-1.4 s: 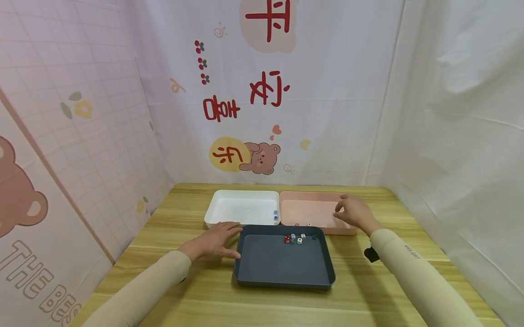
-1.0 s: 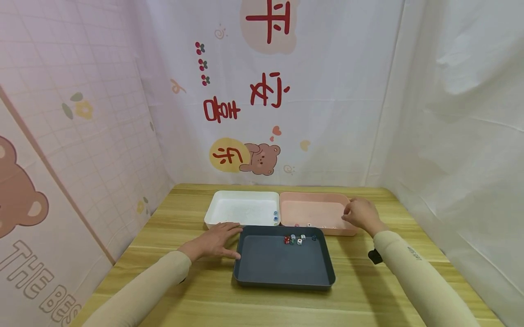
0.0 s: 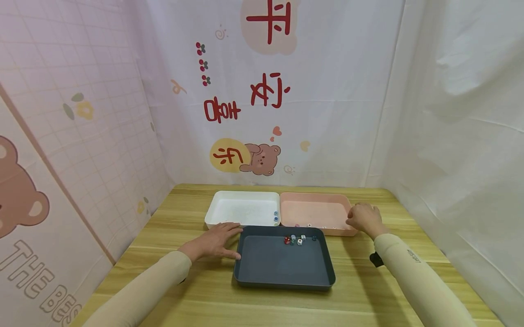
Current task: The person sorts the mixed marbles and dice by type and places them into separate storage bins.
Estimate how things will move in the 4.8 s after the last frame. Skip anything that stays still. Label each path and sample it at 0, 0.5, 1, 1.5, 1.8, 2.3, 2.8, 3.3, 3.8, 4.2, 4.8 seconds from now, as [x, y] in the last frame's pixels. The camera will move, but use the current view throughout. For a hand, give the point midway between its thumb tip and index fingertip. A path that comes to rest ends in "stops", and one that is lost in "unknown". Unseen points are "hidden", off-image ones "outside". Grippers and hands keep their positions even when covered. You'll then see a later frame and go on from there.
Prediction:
white die: [300, 242] [300, 242] [300, 242] [300, 242] [300, 242] [300, 242] [300, 242] [300, 243] [300, 242] [299, 240] [308, 227]
right hand: [350, 223] [345, 220] [331, 219] [319, 222] [313, 225] [305, 237] [300, 245] [300, 246] [301, 247] [302, 242] [310, 228]

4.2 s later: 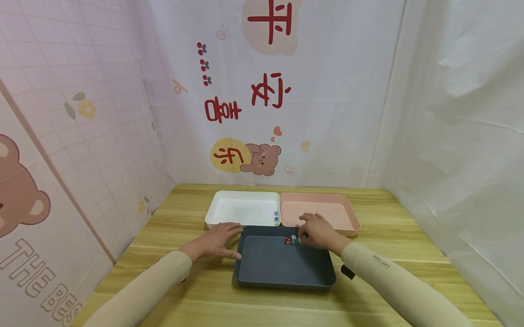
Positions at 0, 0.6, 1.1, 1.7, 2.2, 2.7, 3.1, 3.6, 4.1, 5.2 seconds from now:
white die: [300, 240] [308, 227] [322, 219] [342, 217] [350, 218] [350, 228] stops
right hand: [302, 242] [310, 228] [325, 220] [344, 219] [353, 219] [352, 217] [351, 217] [345, 219] [338, 219] [312, 234]

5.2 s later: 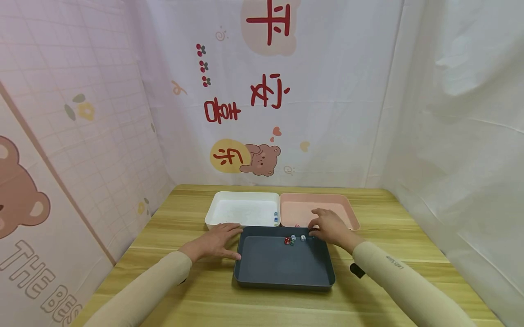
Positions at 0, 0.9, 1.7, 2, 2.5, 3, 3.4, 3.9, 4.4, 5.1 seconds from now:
dark glass marble: [314, 240] [314, 240] [312, 238] [307, 233] [293, 222] [284, 217] [276, 215] [269, 217] hidden hidden
right hand: [311, 234] [316, 242] [314, 239] [308, 232] [295, 224] [285, 218] [276, 217] [269, 220] [274, 214] [288, 213]

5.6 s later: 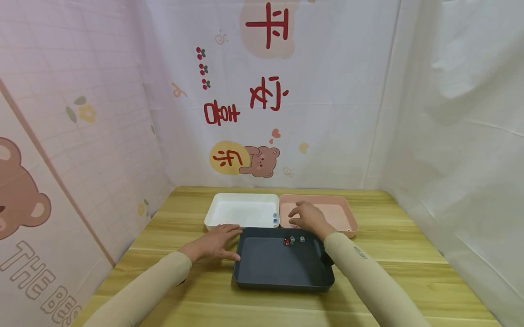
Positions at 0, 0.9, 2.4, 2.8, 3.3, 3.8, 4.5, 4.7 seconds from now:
red die: [287, 243] [287, 243] [284, 244] [282, 242] [282, 231] [292, 220] [306, 215] [313, 215]
right hand: [290, 221] [286, 239] [285, 245] [283, 243] [284, 231] [294, 221] [309, 217] [315, 218]

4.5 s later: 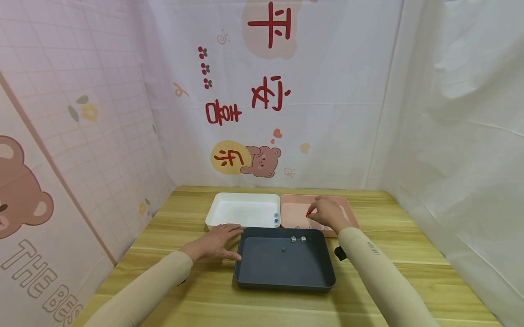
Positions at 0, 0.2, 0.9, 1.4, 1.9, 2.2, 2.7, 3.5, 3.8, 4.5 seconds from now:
red die: [308, 215] [314, 215] [327, 218] [329, 222] [331, 227] stops
right hand: [311, 217] [317, 218] [330, 221] [331, 219] [325, 218] [318, 217] [300, 220] [280, 242] [281, 246] [282, 250]

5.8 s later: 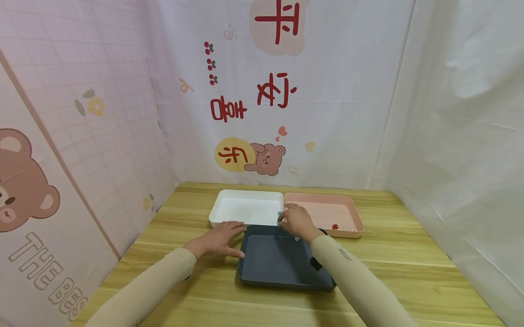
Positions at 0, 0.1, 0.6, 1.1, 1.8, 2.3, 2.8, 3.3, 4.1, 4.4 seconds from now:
translucent gray die: [297, 239] [297, 239] [297, 239] [297, 239] [297, 239] [297, 239] [297, 240] [297, 240] [293, 235] [291, 230]
right hand: [279, 226] [279, 224] [280, 220] [287, 224] [298, 232] [298, 239] [297, 244] [298, 245] [293, 237] [292, 231]

